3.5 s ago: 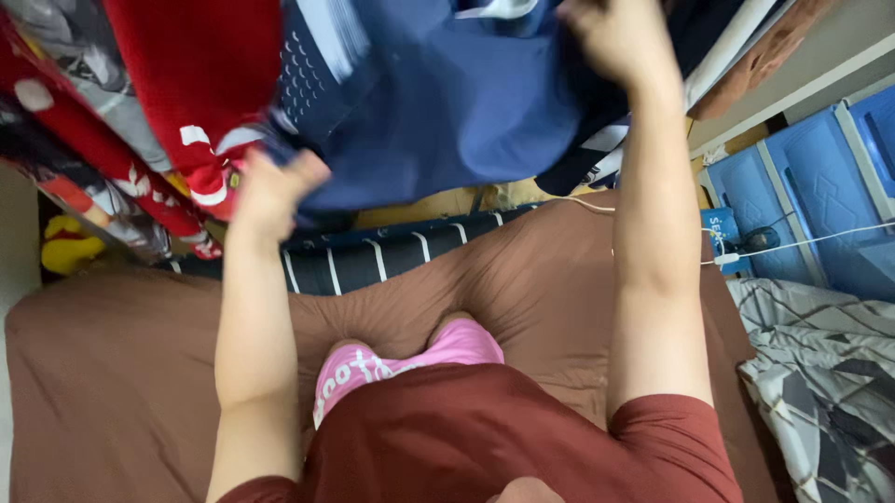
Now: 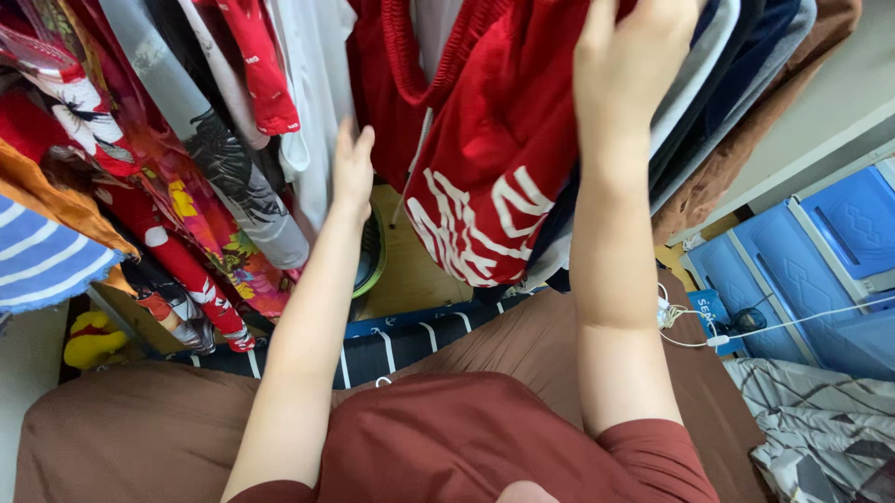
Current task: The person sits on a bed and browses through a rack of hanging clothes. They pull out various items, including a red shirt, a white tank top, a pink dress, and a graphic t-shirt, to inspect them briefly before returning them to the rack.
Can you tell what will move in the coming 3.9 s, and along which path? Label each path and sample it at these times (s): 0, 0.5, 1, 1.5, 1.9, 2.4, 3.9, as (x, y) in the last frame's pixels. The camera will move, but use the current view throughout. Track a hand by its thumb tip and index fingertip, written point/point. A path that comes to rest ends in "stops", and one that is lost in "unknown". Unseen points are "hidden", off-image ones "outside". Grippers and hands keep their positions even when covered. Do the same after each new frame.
red shorts with white lettering: (482, 133) (501, 137) (483, 144) (501, 126) (477, 148) (488, 139) (501, 159)
left hand: (367, 130)/(347, 115) (420, 183)/(421, 187) (383, 170)/(370, 156) (436, 229)/(423, 193) (383, 234)/(405, 198) (392, 238)/(386, 246) (455, 110)/(470, 68)

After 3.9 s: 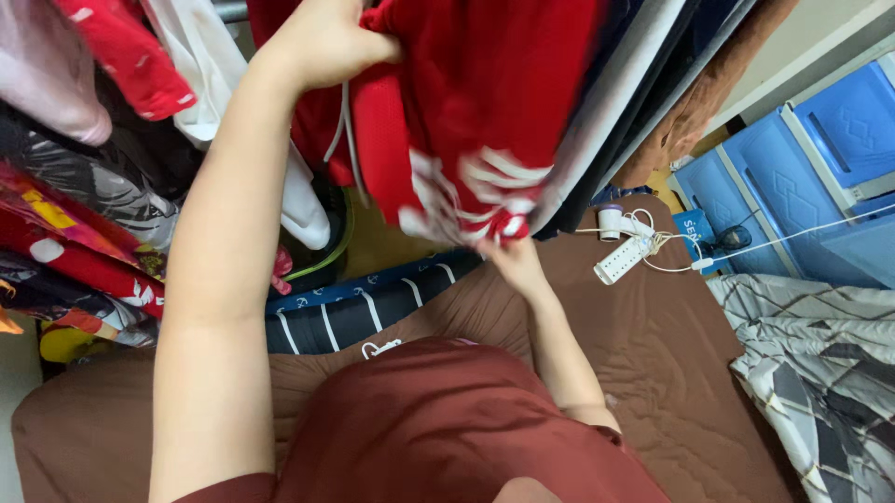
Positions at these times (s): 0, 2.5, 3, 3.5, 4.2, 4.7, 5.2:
red shorts with white lettering: (461, 112) (512, 58) stops
white tank top on purple hanger: (231, 105) (231, 105) (238, 95) (313, 111) (365, 25) (401, 67) (389, 121)
left hand: (395, 57)/outside (301, 217)/(229, 162) (292, 172)/(221, 144) (353, 191)/(337, 181) (413, 207)/(395, 176) (337, 146)/(318, 150) (306, 200)/(318, 193)
right hand: (486, 244)/(483, 215) (363, 210)/(358, 140) unknown

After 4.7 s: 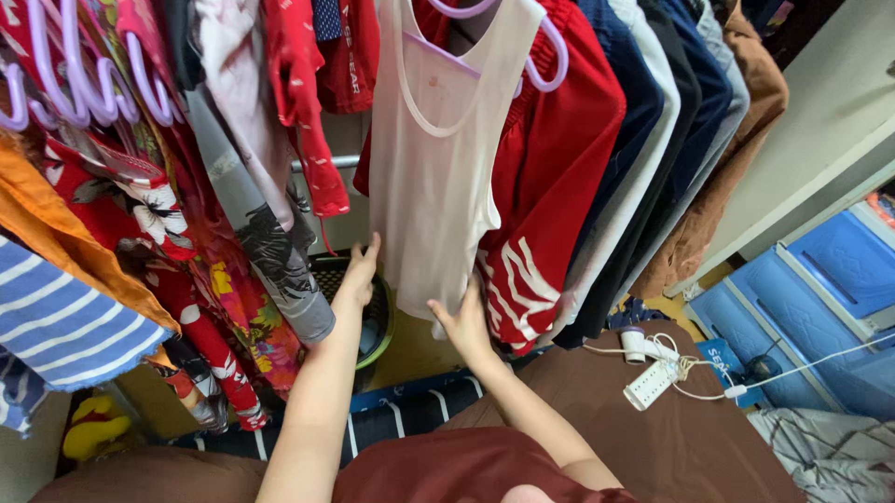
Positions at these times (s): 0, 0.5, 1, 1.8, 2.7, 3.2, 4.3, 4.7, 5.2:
white tank top on purple hanger: (434, 182) (419, 220) (432, 217) (425, 206) (429, 204) (426, 212) (457, 217) (441, 220) (448, 231)
left hand: (377, 239)/(359, 242) (345, 283)/(355, 277) (347, 279)/(354, 278) (352, 319)/(339, 331) (341, 329)/(340, 331) (330, 338)/(346, 323) (339, 344)/(345, 318) (339, 330)/(344, 315) (331, 344)/(334, 327)
right hand: (432, 301)/(466, 274) (449, 341)/(446, 339) (467, 337)/(466, 337) (484, 323)/(479, 334) (493, 332)/(498, 325) (496, 333)/(484, 321) (529, 375)/(529, 353) (520, 381)/(520, 355) (519, 377)/(518, 357)

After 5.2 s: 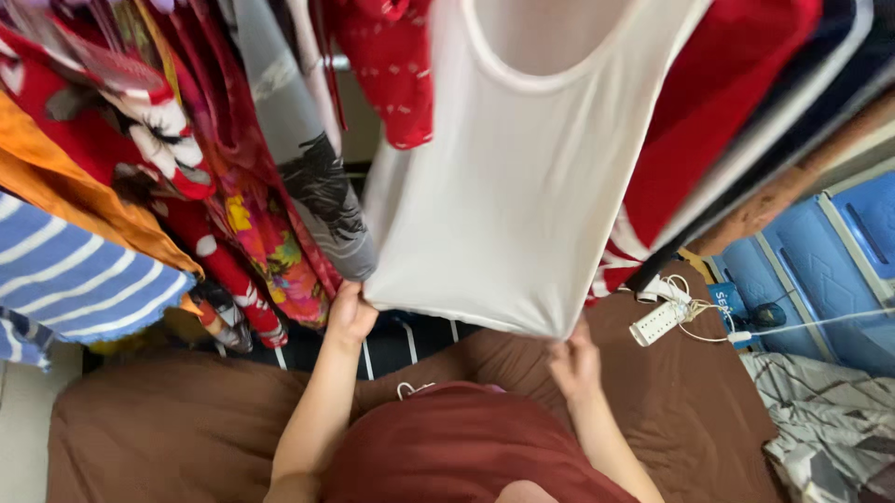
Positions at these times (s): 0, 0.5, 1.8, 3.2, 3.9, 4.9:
white tank top on purple hanger: (510, 168) (525, 183) (535, 169) (523, 167) (506, 178) (519, 166)
left hand: (365, 276)/(369, 258) (354, 291)/(358, 274) (320, 302)/(354, 272) (351, 285)/(362, 280) (348, 267)/(368, 248) (345, 250)/(366, 231)
right hand: (564, 336)/(565, 314) (592, 326)/(594, 313) (649, 361)/(608, 329) (619, 358)/(581, 340) (603, 347)/(567, 329) (599, 324)/(575, 308)

